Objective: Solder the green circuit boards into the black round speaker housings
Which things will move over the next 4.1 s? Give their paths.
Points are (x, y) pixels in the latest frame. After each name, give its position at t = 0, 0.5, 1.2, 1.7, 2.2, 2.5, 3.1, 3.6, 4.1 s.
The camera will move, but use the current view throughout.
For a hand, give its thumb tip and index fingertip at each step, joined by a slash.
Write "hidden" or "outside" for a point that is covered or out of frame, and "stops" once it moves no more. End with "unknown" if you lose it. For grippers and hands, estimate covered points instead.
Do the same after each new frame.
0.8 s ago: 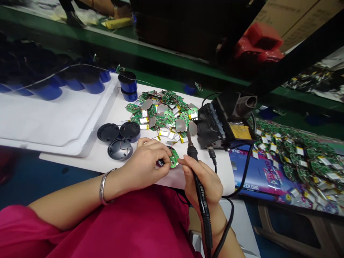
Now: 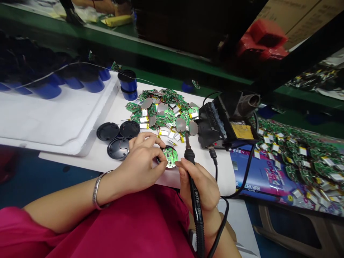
black soldering iron: (193, 183) (229, 174) (231, 183) (229, 183) (233, 192) (236, 190) (199, 184) (192, 185) (190, 184)
black round speaker housing: (163, 156) (165, 154) (171, 150) (172, 150) (172, 150) (172, 150) (169, 152) stops
left hand: (164, 159)/(164, 166) (163, 159)/(162, 166) (161, 160)/(162, 165) (162, 159)/(162, 164) (161, 160)/(161, 165) (161, 160)/(162, 165) (165, 158)/(163, 164) (165, 167)/(169, 170) (165, 166)/(167, 169)
right hand: (181, 169)/(180, 160) (220, 166)/(221, 158) (213, 170)/(214, 174) (209, 170)/(213, 175) (217, 179)/(221, 184) (221, 175)/(225, 175) (186, 170)/(183, 160) (180, 171)/(179, 161) (179, 169)/(178, 160)

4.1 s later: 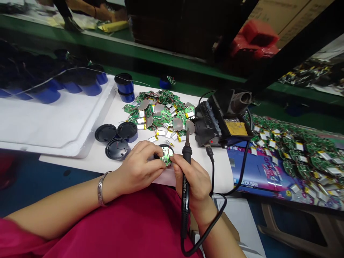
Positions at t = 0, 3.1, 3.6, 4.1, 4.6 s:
black soldering iron: (186, 181) hidden (245, 186) (235, 181) (202, 160)
round green circuit board: (167, 156) (128, 59) stops
black round speaker housing: (163, 152) (122, 58) stops
black round speaker housing: (117, 150) (126, 153) (156, 151) stops
round green circuit board: hidden hidden (181, 119) (172, 116) (174, 137)
left hand: (162, 164)/(164, 168) (121, 160)/(143, 154) (177, 132)/(181, 131) (170, 110)/(172, 112) (170, 134)/(168, 128)

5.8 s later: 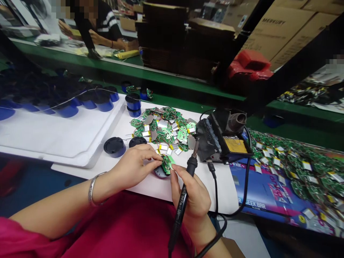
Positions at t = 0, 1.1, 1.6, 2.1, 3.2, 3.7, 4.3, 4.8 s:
black soldering iron: (187, 186) (193, 184) (194, 184) (196, 185) (191, 187) (188, 190) (215, 216) (205, 215)
left hand: (162, 161)/(165, 162) (171, 166)/(173, 170) (171, 166)/(171, 169) (169, 166)/(171, 169) (167, 166)/(168, 170) (165, 171)/(164, 176) stops
right hand: (174, 173)/(176, 169) (179, 169)/(180, 164) (178, 168)/(179, 161) (177, 167)/(182, 160) (176, 173)/(178, 167) (178, 179)/(179, 168) (206, 207)/(212, 208) (198, 209)/(202, 209)

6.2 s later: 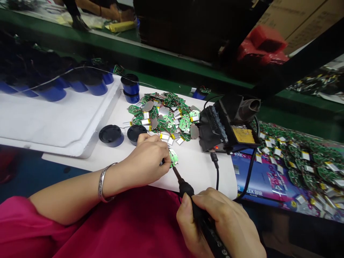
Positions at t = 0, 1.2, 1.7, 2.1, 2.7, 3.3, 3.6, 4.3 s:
black soldering iron: (197, 209) (193, 181) (191, 183) (214, 180) (232, 168) (225, 165) (224, 165) (223, 169)
right hand: (187, 193)/(189, 210) (181, 169)/(181, 159) (180, 170)/(180, 160) (203, 187)/(206, 155) (211, 154)/(214, 163) (205, 154)/(210, 163) (203, 154)/(208, 163) (199, 160)/(209, 169)

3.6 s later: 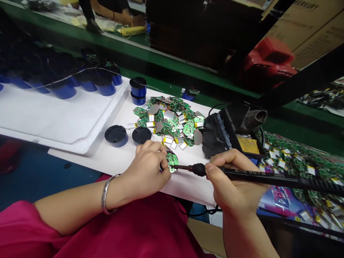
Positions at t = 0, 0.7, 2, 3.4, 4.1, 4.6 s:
black soldering iron: (228, 174) (227, 178) (194, 189) (205, 164) (222, 120) (201, 122)
black round speaker housing: (167, 161) (168, 161) (167, 160) (150, 76) (134, 64) (134, 64)
round green circuit board: (172, 162) (173, 162) (172, 163) hidden (134, 58) (134, 58)
left hand: (164, 167)/(165, 173) (164, 163)/(162, 172) (167, 166)/(165, 172) (163, 69)/(158, 64) (117, 78)/(118, 78) (101, 84)/(104, 86)
right hand: (207, 162)/(212, 171) (203, 167)/(213, 177) (180, 174)/(179, 164) (196, 157)/(199, 148) (206, 105)/(206, 103) (191, 106)/(189, 108)

